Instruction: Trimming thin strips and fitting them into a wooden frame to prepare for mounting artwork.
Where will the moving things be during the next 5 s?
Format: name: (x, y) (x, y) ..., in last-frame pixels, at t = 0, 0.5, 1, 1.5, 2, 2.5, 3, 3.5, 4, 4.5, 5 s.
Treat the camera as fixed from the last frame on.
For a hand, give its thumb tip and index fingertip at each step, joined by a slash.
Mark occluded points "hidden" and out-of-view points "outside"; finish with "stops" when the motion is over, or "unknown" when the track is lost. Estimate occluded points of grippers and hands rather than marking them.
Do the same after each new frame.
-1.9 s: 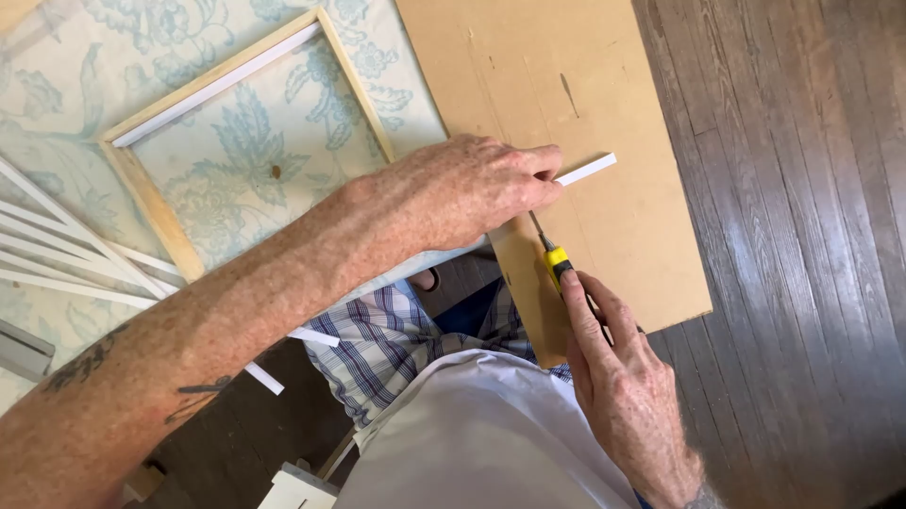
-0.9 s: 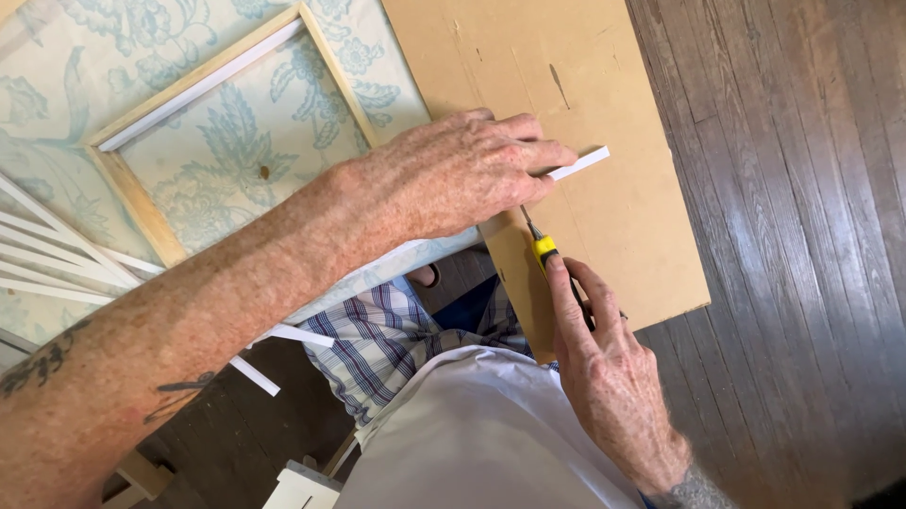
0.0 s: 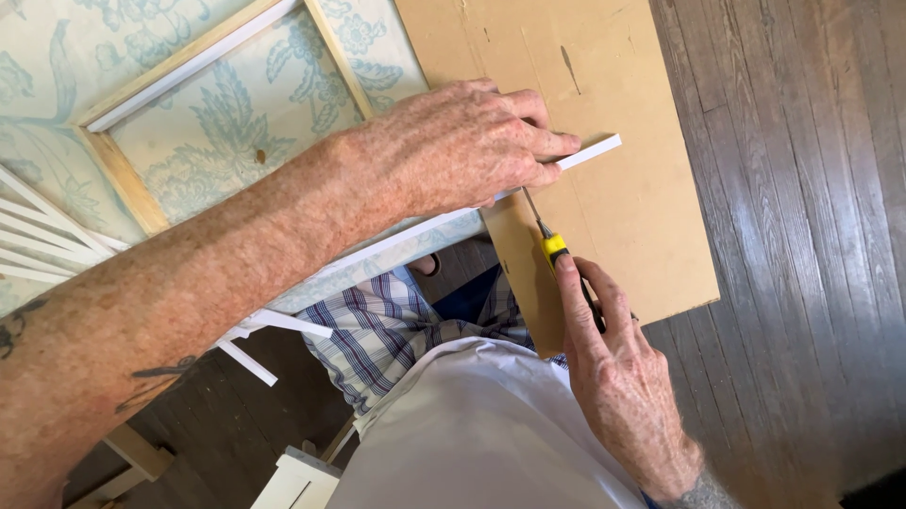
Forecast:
yellow and black utility knife: (561, 259) (564, 266) (567, 270) (564, 270) (564, 264) (557, 260) (557, 263) (583, 296) (567, 50) (538, 28) (538, 28)
trimmed white strip: (447, 219) (448, 220) (447, 217) (446, 219) (446, 221) (432, 224) (431, 225) (440, 208) (395, 211) (327, 233) (266, 221)
left hand: (498, 189)/(531, 178) (505, 176)/(529, 176) (499, 190)/(535, 173) (496, 196)/(531, 176) (494, 203)/(536, 178) (503, 178)/(523, 175) (507, 179)/(560, 166) (483, 179)/(549, 165) (452, 203)/(448, 166) (388, 223)/(392, 188) (232, 267)/(231, 228)
right hand: (581, 329)/(563, 262) (582, 336)/(567, 271) (579, 337)/(571, 272) (574, 332)/(571, 272) (576, 328)/(567, 265) (578, 324)/(559, 263) (583, 333)/(560, 270) (584, 358)/(597, 292) (582, 92)/(590, 15) (445, 221)/(418, 183) (368, 161)/(345, 146)

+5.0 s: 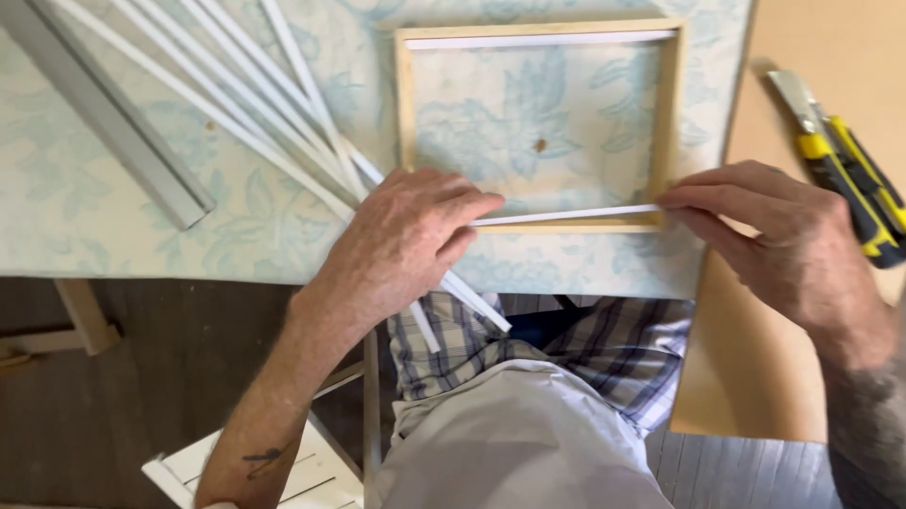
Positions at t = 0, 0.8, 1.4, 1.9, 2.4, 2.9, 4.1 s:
small wooden frame: (538, 127) (538, 127) (536, 125) (534, 127) (557, 117) (593, 120) (578, 106)
trimmed white strip: (538, 216) (532, 219) (539, 220) (530, 222) (530, 214) (501, 151) (483, 127)
left hand: (471, 237)/(498, 205) (424, 238)/(458, 212) (416, 236)/(466, 217) (424, 229)/(452, 215) (430, 207)/(446, 182) (456, 65)/(473, 51) (509, 74)/outside
right hand: (679, 217)/(667, 195) (664, 230)/(647, 211) (663, 254)/(640, 218) (650, 251)/(629, 220) (633, 260)/(626, 234) (528, 291)/(521, 250) (494, 256)/(493, 190)

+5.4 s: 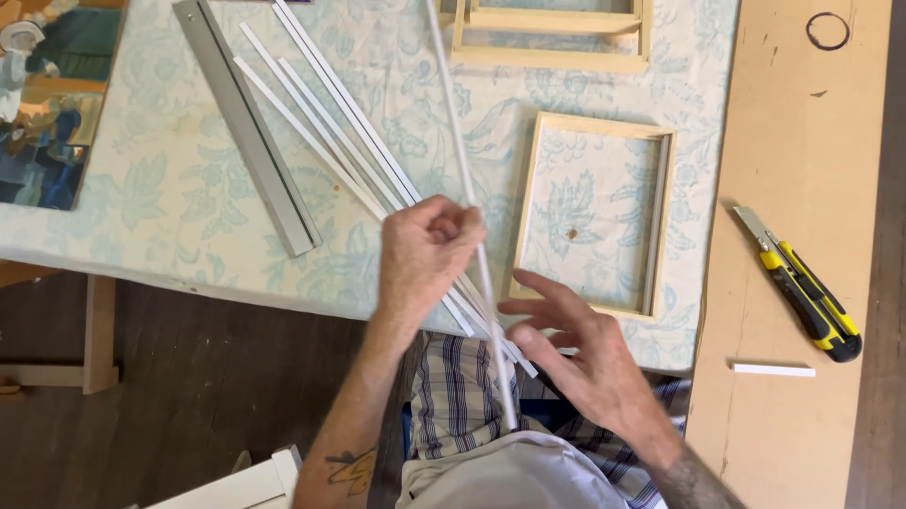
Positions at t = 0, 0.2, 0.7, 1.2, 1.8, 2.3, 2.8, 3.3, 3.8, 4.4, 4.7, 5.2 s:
long white strip: (469, 198) (507, 186) (596, 178) (626, 171) (705, 333) (714, 320) (704, 320) (706, 314) (688, 308) (683, 308) (741, 309) (711, 329)
bunch of white strips: (374, 177) (374, 177) (369, 185) (390, 198) (383, 190) stops
left hand: (481, 222)/(477, 228) (515, 194)/(508, 213) (454, 185)/(455, 173) (404, 203)/(364, 167) (506, 307)/(527, 279) (530, 302)/(534, 283) (531, 301)/(537, 286) (521, 310)/(528, 270) (508, 297)/(527, 271) (508, 294)/(516, 288) (534, 316)/(551, 263) (516, 335)/(554, 259)
right hand: (519, 337)/(517, 276) (512, 303)/(516, 245) (610, 296)/(621, 246) (677, 335)/(677, 297) (885, 375)/(872, 364) (836, 350)/(833, 327) (793, 344)/(793, 323) (758, 331)/(758, 317) (746, 336)/(743, 312) (740, 341)/(735, 318) (785, 326)/(790, 303) (773, 346)/(773, 326)

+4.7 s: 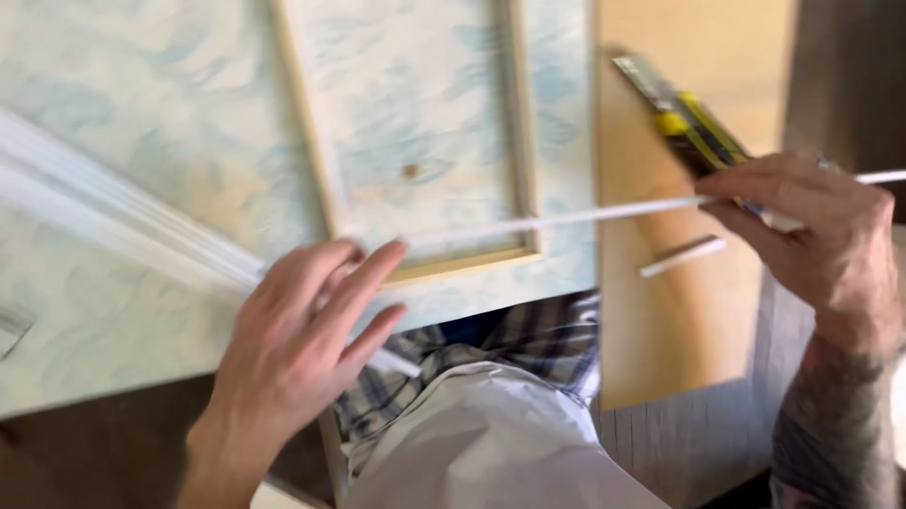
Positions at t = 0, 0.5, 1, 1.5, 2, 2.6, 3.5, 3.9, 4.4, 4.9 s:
long white strip: (651, 206) (618, 228) (593, 236) (590, 239) (619, 240) (607, 250) (678, 244) (689, 244) (366, 141) outside
left hand: (400, 307)/(390, 246) (387, 335)/(387, 246) (365, 287)/(377, 279) (355, 273)/(363, 289) (368, 276)/(373, 286) (369, 284)/(371, 279) (376, 284)/(373, 286) (378, 288)/(376, 283) (10, 383)/outside (60, 346)/(32, 289)
right hand: (703, 211)/(708, 183) (689, 229)/(687, 207) (650, 226)/(643, 203) (645, 233)/(636, 208) (573, 270)/(550, 237) (696, 261)/(685, 222) (540, 264)/(540, 249) (539, 261)/(544, 252) (414, 145)/(335, 157) outside

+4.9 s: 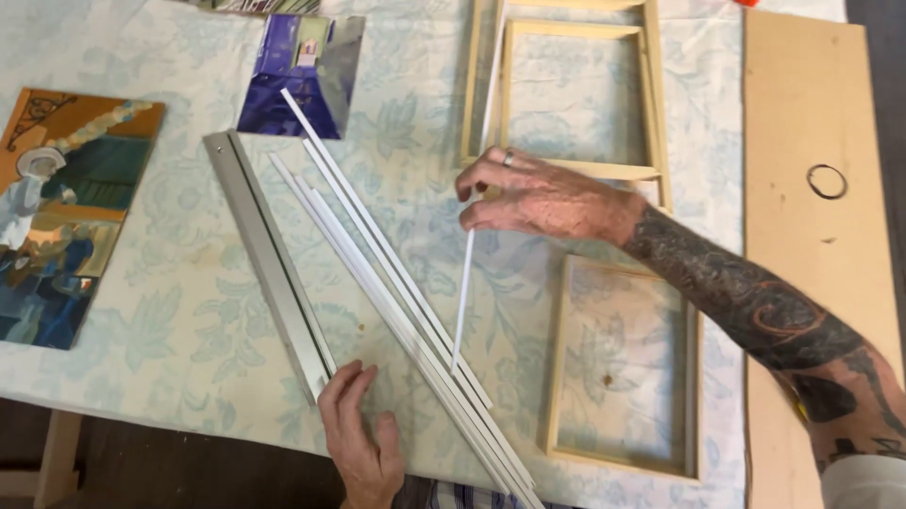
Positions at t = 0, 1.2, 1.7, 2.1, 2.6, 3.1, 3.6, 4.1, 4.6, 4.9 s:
long white strip: (477, 191) (453, 148) (441, 140) (636, 294) (729, 466) (726, 470) (732, 479) (761, 491) stops
left hand: (381, 411)/(371, 371) (408, 405)/(374, 369) (402, 429)/(365, 375) (388, 406)/(361, 370) (546, 461)/(590, 426) (547, 448)/(563, 442) (548, 456)/(563, 446) (560, 453)/(552, 450) (669, 482)/(665, 465) (670, 481)/(668, 467)
right hand: (475, 230)/(470, 227) (467, 172)/(448, 165) (449, 165)/(436, 166) (648, 268)/(672, 288) (712, 477)/(707, 460) (705, 480)/(691, 459) (703, 496)/(684, 466) (700, 494)/(683, 464) (696, 489)/(696, 463) (697, 489)/(691, 453)

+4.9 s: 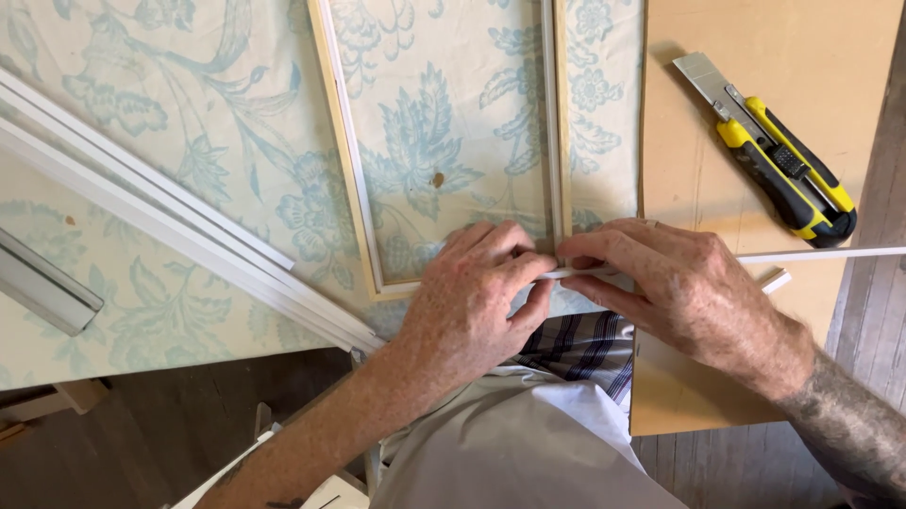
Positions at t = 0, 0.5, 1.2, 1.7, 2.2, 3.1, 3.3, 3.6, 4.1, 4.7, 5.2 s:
yellow and black utility knife: (772, 156) (772, 156) (772, 156) (763, 139) (856, 262) (619, 392) (602, 383) (592, 377) stops
long white strip: (658, 264) (653, 264) (628, 265) (662, 263) (680, 265) (668, 261) stops
right hand: (572, 290)/(563, 249) (619, 266)/(566, 224) (573, 205)/(547, 214) (733, 167)/(755, 99) (837, 306)/(886, 260) (572, 433)/(585, 451) (567, 391)/(572, 427) (560, 388)/(566, 413) (560, 400)/(574, 411) (559, 394)/(574, 407) (562, 391)/(575, 406)

